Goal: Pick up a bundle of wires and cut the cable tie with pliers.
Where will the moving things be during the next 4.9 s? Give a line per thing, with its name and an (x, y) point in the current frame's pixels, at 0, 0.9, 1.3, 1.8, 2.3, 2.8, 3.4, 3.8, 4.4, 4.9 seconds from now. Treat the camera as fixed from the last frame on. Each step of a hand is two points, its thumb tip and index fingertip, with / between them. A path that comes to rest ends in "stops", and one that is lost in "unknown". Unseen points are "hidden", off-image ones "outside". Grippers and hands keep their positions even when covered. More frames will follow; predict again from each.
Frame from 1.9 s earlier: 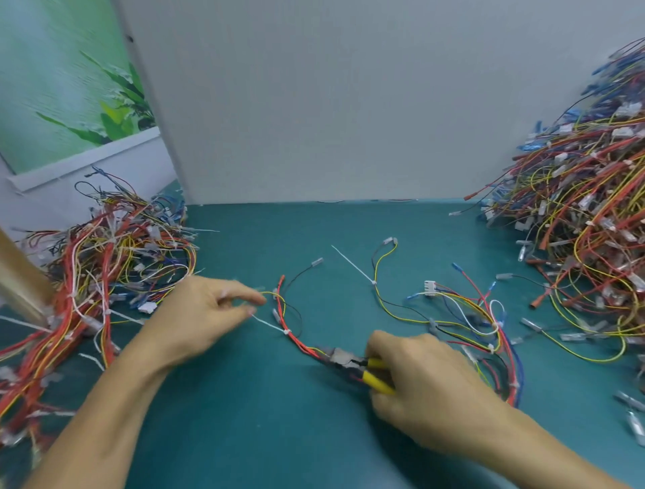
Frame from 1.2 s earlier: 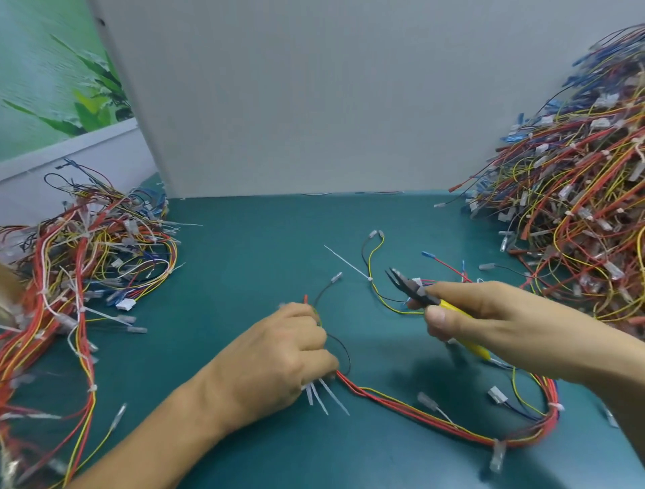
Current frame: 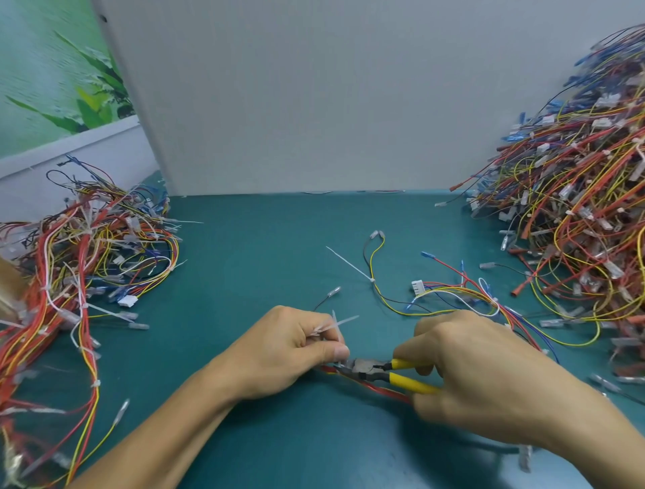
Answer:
yellow-handled cutting pliers: (389, 374) (389, 377) (384, 377) (388, 300) (381, 311) (375, 326) (394, 343) (383, 356) stops
red and yellow wire bundle: (443, 403) (448, 403) (429, 431) (452, 438) (444, 449) (456, 460) (446, 458) (439, 456) stops
bunch of white cable tie offcuts: (324, 328) (326, 329) (299, 304) (268, 288) (289, 302) (299, 359) (307, 319) (310, 319) stops
left hand: (344, 349)/(339, 360) (347, 350)/(339, 360) (327, 327)/(322, 339) (287, 290)/(286, 309) (318, 317)/(322, 298) (330, 348)/(326, 361) (331, 326)/(331, 340) (334, 326)/(320, 343) (334, 330)/(323, 342) (336, 332)/(325, 344)
right hand: (399, 389)/(408, 369) (406, 391)/(424, 371) (396, 387)/(418, 371) (393, 303)/(399, 295) (369, 340)/(369, 328) (374, 353)/(365, 343) (406, 344)/(386, 325) (392, 357)/(400, 347) (393, 357)/(395, 354) (396, 355)/(400, 353)

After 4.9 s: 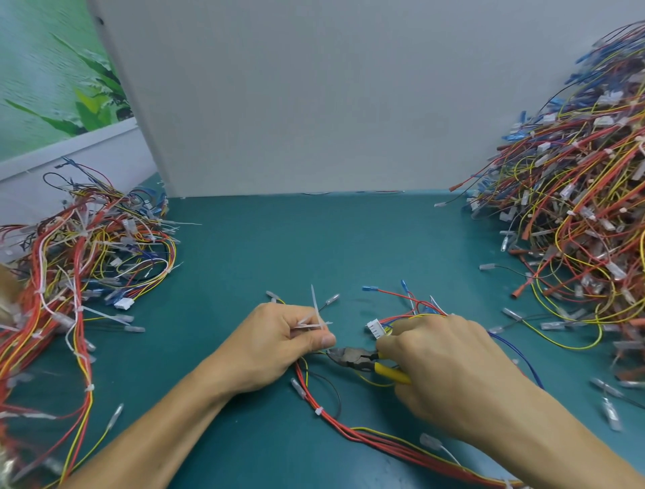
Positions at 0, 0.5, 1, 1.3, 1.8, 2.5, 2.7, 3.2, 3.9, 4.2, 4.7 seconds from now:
yellow-handled cutting pliers: (376, 364) (382, 331) (448, 306) (454, 311) (459, 280) (485, 284) (489, 289) (493, 283) (484, 259) (438, 264) (401, 300)
red and yellow wire bundle: (433, 462) (433, 463) (455, 471) (458, 476) (430, 468) (357, 317) (354, 300) (353, 293) (366, 336) (372, 365) (365, 342)
bunch of white cable tie offcuts: (309, 324) (284, 279) (315, 406) (342, 488) (333, 474) hidden hidden hidden hidden hidden hidden
left hand: (332, 335)/(320, 347) (301, 292)/(294, 316) (306, 394)/(324, 415) outside (323, 370)/(289, 372) (254, 262)/(252, 251) (240, 262)/(236, 249) (231, 253)/(228, 237) (259, 261)/(261, 250) (322, 276)/(315, 245) (353, 301)/(357, 294)
right hand: (392, 359)/(397, 357) (393, 342)/(397, 340) (430, 322)/(456, 309) (444, 337)/(462, 314) (443, 305)/(461, 300) (457, 257)/(467, 256) (464, 260)/(474, 258) (466, 259)/(474, 258) (452, 249)/(457, 243) (408, 267)/(408, 252) (363, 299)/(389, 300)

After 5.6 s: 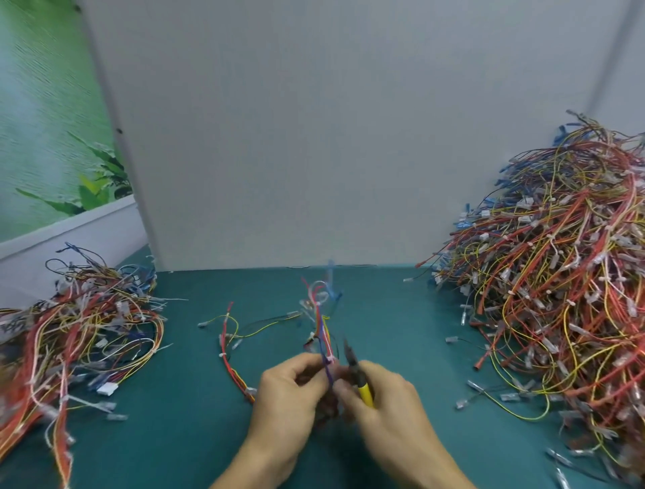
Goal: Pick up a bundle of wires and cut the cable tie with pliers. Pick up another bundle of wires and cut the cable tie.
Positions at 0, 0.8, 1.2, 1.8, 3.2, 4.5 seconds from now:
yellow-handled cutting pliers: (363, 387) hidden hidden (430, 303) (371, 402) (369, 405)
red and yellow wire bundle: hidden hidden hidden hidden (61, 401) (153, 397)
left hand: (339, 367)/(345, 364) (318, 371)/(329, 369) (313, 381)/(329, 375) (296, 367)/(305, 363) (67, 310)/(44, 304) (225, 309)/(196, 325)

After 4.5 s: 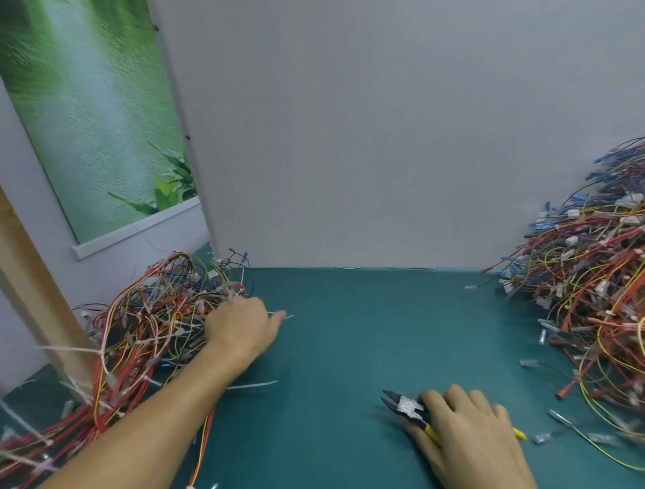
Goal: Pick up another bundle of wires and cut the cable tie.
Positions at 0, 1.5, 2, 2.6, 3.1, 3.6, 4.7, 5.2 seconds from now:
yellow-handled cutting pliers: (428, 423) (463, 375) (448, 378) (494, 376) (549, 372) (512, 375) (495, 413) (539, 384)
red and yellow wire bundle: (212, 388) (361, 348) (338, 407) (350, 393) (399, 384) (360, 390) (405, 466) (411, 473)
left hand: (279, 308)/(251, 322) (374, 342)/(385, 342) (383, 352)/(392, 355) (219, 346)/(223, 332) (186, 352)/(200, 321) (184, 391)/(171, 390) (298, 359)/(308, 357) (238, 351)/(237, 330)
right hand: (405, 428)/(434, 426) (436, 363)/(450, 391) (415, 353)/(415, 357) (479, 338)/(482, 344) (555, 338)/(553, 336) (490, 333)/(492, 335) (458, 413)/(472, 435) (533, 376)/(533, 374)

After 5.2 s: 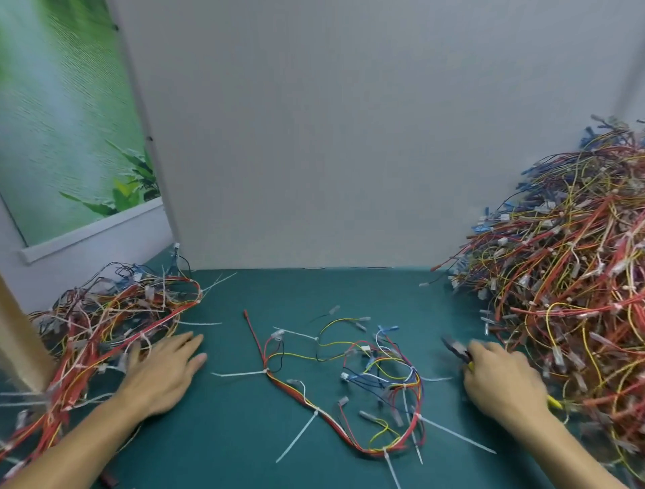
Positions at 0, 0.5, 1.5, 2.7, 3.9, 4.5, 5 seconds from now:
yellow-handled cutting pliers: (474, 365) (481, 345) (452, 362) (370, 308) (454, 379) (458, 373) (441, 386)
red and yellow wire bundle: (368, 452) (368, 452) (356, 420) (360, 450) (380, 409) (372, 400) (370, 395)
left hand: (203, 350)/(202, 330) (164, 360)/(194, 338) (240, 347)/(233, 342) (277, 350)/(281, 348) (383, 410)/(398, 405) (362, 399)/(381, 397) (358, 397)/(376, 394)
right hand: (469, 358)/(469, 357) (465, 338)/(485, 344) (429, 369)/(453, 377) (359, 315)/(374, 313) (429, 390)/(434, 376) (447, 380)/(442, 377) (426, 378)/(434, 387)

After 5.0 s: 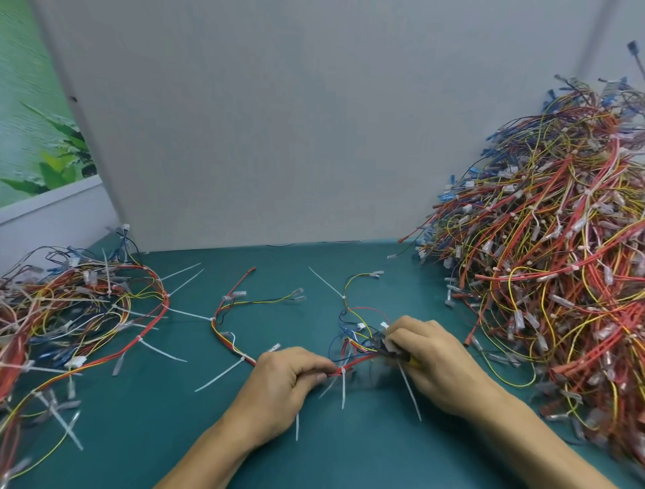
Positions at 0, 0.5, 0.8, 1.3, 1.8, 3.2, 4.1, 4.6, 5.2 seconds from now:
yellow-handled cutting pliers: (406, 356) (401, 360) (399, 373) (412, 333) (368, 361) (469, 332) (428, 339) (433, 383) (430, 392)
red and yellow wire bundle: (335, 371) (332, 380) (333, 387) (333, 391) (324, 404) (332, 429) (317, 413) stops
left hand: (323, 374)/(341, 369) (324, 376)/(340, 377) (320, 382)/(342, 382) (319, 386)/(324, 379) (306, 401)/(310, 400) (315, 332)/(314, 321) (396, 391)/(391, 390) (370, 375)/(375, 382) (373, 375)/(376, 384)
right hand: (391, 350)/(399, 358) (383, 372)/(398, 367) (389, 390)/(397, 382) (382, 336)/(405, 338) (348, 361)/(371, 363) (420, 303)/(443, 317) (427, 348)/(413, 322) (441, 383)/(429, 372) (443, 392)/(435, 386)

